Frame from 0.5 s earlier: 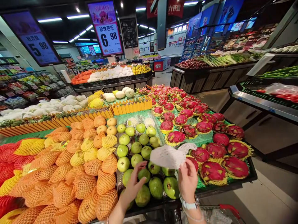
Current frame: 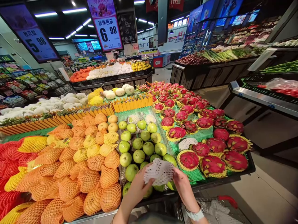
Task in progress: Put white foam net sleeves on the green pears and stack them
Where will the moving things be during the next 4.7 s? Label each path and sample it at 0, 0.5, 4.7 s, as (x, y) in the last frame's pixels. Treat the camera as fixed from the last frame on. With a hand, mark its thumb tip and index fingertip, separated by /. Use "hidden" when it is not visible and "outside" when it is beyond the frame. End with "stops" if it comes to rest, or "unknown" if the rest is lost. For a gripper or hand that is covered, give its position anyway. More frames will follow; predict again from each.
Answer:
white foam net sleeve: (159, 172) (150, 169) (167, 178)
left hand: (152, 178)/(153, 164) (143, 171)/(140, 175) (160, 206)/(168, 188)
right hand: (173, 172)/(168, 167) (160, 175)/(156, 177) (165, 168)/(156, 160)

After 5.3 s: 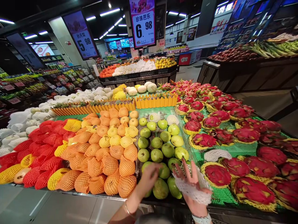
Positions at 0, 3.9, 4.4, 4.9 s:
white foam net sleeve: (193, 190) (169, 168) (169, 168) (162, 170)
green pear: (151, 126) (168, 169) (166, 167) (161, 171)
left hand: (157, 170)/(163, 168) (159, 165)/(156, 159) (164, 174)/(158, 160) (146, 164)/(146, 167)
right hand: (211, 184)/(191, 159) (167, 173)/(168, 159) (174, 168)/(167, 161) (170, 171)/(167, 166)

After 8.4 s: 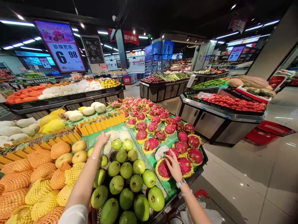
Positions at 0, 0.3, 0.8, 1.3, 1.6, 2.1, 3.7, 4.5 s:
white foam net sleeve: (161, 152) (159, 153) (142, 197) (139, 212) (132, 193) (138, 200) hidden (180, 217)
left hand: (112, 133)/(109, 131) (112, 158)/(113, 153) (118, 194)/(121, 179) (127, 192)/(127, 194) (117, 186)/(117, 182) (129, 215)/(135, 197) (135, 204)/(139, 196) (118, 151)/(122, 142)
right hand: (167, 160)/(164, 157) (162, 149)/(159, 150) (141, 177)/(139, 177) (141, 180)/(137, 175) (152, 183)/(150, 182) (147, 190)/(148, 189) unknown

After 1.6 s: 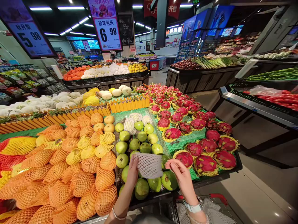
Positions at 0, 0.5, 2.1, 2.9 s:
white foam net sleeve: (149, 166) (154, 172) hidden (193, 200)
left hand: (137, 156)/(137, 154) (145, 180)/(151, 170) (151, 174)/(155, 170) (139, 130)/(143, 124)
right hand: (170, 163)/(168, 163) (164, 168)/(164, 168) unknown

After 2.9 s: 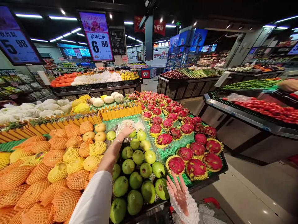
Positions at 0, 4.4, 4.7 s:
white foam net sleeve: (186, 208) (135, 194) (131, 200)
green pear: (132, 133) (128, 198) (123, 203)
left hand: (131, 138)/(136, 131) (120, 214)/(123, 213) (112, 217)/(109, 184)

